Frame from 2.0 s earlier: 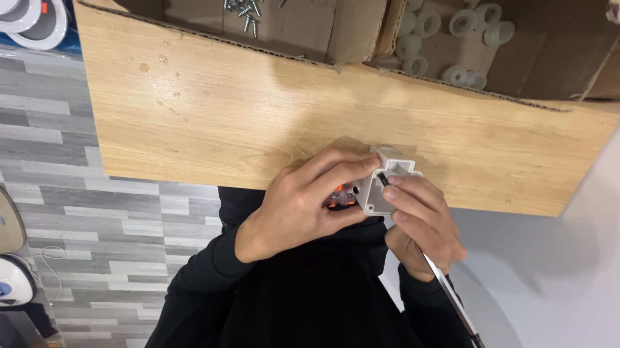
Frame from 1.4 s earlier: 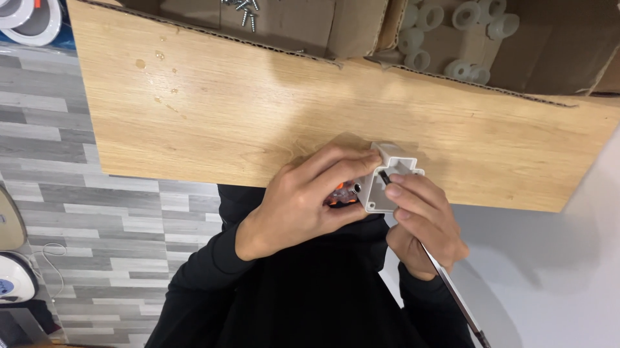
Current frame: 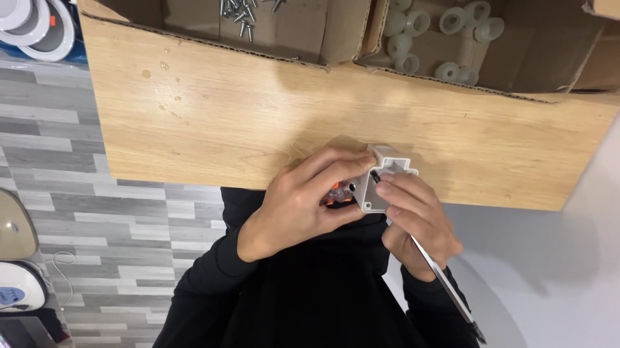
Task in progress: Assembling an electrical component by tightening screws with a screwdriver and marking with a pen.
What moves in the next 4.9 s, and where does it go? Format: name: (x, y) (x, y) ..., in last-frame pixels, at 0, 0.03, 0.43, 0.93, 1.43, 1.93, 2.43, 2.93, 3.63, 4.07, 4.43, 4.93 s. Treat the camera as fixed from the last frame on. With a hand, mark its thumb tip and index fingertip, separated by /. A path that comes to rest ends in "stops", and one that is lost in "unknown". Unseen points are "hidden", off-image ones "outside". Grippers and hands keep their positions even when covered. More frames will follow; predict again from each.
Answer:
white plastic housing: (385, 180) (385, 181) (384, 181) (387, 182) (389, 182) (388, 186) (383, 197) (383, 196) (382, 198) stops
long metal screwdriver shaft: (428, 257) (427, 259) (429, 257) (476, 257) (533, 254) (489, 258) (451, 266) (444, 270) (441, 269) (439, 274) (437, 269) (450, 269)
orange and gray screwdriver handle: (339, 193) (339, 194) (338, 194) (340, 193) (337, 192) (344, 182) (345, 195) stops
left hand: (374, 198)/(370, 163) (373, 198)/(370, 163) (371, 199)/(370, 164) (374, 199)/(371, 163) (377, 200)/(370, 161) (393, 241)/(377, 155) (391, 238)/(380, 170) (392, 238)/(380, 171) (389, 237)/(379, 173) (391, 236)/(382, 173) stops
right hand: (400, 200)/(390, 212) (400, 201)/(390, 213) (402, 194)/(393, 210) (411, 220)/(419, 224) (475, 217)/(486, 218) (435, 222)/(451, 209) (407, 222)/(423, 218) (403, 219)/(418, 219) (398, 218)/(413, 215) (400, 217)/(412, 218) (396, 215)/(411, 217) (399, 217)/(416, 215)

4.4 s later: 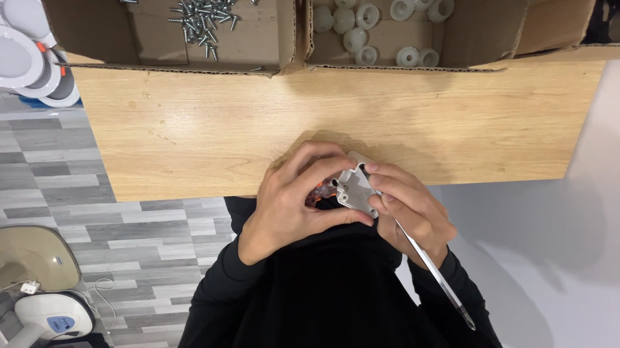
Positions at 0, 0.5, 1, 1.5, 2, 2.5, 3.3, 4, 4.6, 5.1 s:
white plastic housing: (357, 188) (360, 189) (366, 196) (374, 199) (380, 205) (371, 196) (369, 202) (364, 202) stops
long metal screwdriver shaft: (418, 247) (429, 246) (452, 235) (488, 242) (475, 245) (477, 248) (470, 244) (435, 260) stops
orange and gray screwdriver handle: (323, 191) (323, 191) (324, 194) (324, 197) (341, 205) (330, 199) (328, 205) (321, 204) stops
left hand: (375, 222)/(353, 163) (375, 223)/(356, 164) (375, 228)/(361, 170) (379, 234)/(360, 174) (407, 244)/(356, 182) (383, 215)/(345, 182) (375, 235)/(341, 195) (383, 228)/(334, 194) stops
right hand: (375, 200)/(385, 199) (377, 201)/(388, 196) (389, 194)/(402, 196) (443, 211)/(452, 207) (437, 222)/(445, 213) (437, 221)/(444, 214) (428, 221)/(433, 209) (381, 218)/(396, 215) stops

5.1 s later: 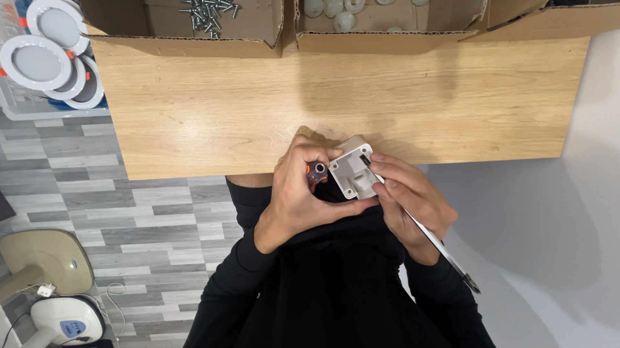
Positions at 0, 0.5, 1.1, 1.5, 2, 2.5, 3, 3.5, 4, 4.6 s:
long metal screwdriver shaft: (419, 224) (413, 224) (411, 222) (406, 222) (409, 222) (411, 223) (417, 226) (397, 228) (387, 231) (386, 233)
right hand: (370, 182)/(381, 180) (369, 182)/(376, 181) (366, 177)/(377, 178) (368, 174)/(375, 176) (370, 170)/(380, 175) (367, 168)/(380, 175) (365, 179)/(377, 182) (343, 187)/(353, 185) (340, 187)/(347, 190) (338, 191)/(345, 195)

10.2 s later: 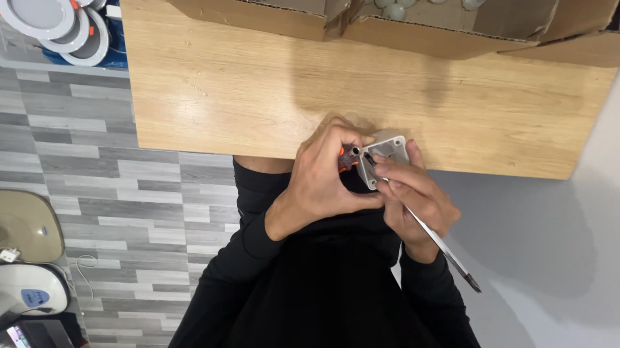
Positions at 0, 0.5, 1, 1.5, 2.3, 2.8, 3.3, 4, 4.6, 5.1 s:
long metal screwdriver shaft: (422, 223) (419, 221) (417, 221) (418, 219) (419, 218) (415, 215) stops

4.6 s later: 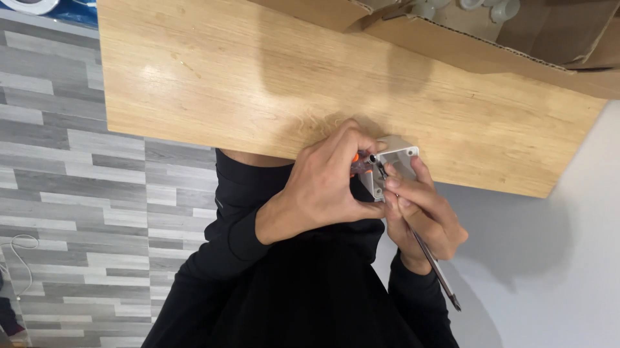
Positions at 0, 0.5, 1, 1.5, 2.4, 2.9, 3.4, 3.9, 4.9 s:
white plastic housing: (393, 169) (393, 168) (395, 168) (395, 168) (397, 170) (398, 175) (399, 176) (398, 176) (407, 197)
long metal screwdriver shaft: (418, 237) (417, 233) (416, 234) (416, 234) (420, 236) (439, 248) (411, 261) (391, 207) (470, 202)
orange and gray screwdriver handle: (361, 163) (361, 162) (361, 162) (362, 162) (362, 162) (361, 165) (361, 163) (360, 165) (358, 193)
left hand: (388, 198)/(375, 154) (390, 196)/(375, 153) (392, 195)/(376, 152) (394, 191)/(375, 152) (396, 194)/(375, 152) (397, 197)/(377, 156) (402, 201)/(373, 158) (395, 192)/(373, 160) (408, 224)/(374, 186)
right hand: (381, 193)/(393, 202) (383, 190)/(390, 201) (383, 190)/(393, 202) (381, 188)/(390, 198) (383, 191)/(394, 201) (399, 203)/(407, 212) (430, 206)/(411, 186) (402, 182)/(382, 169) (453, 188)/(432, 168)

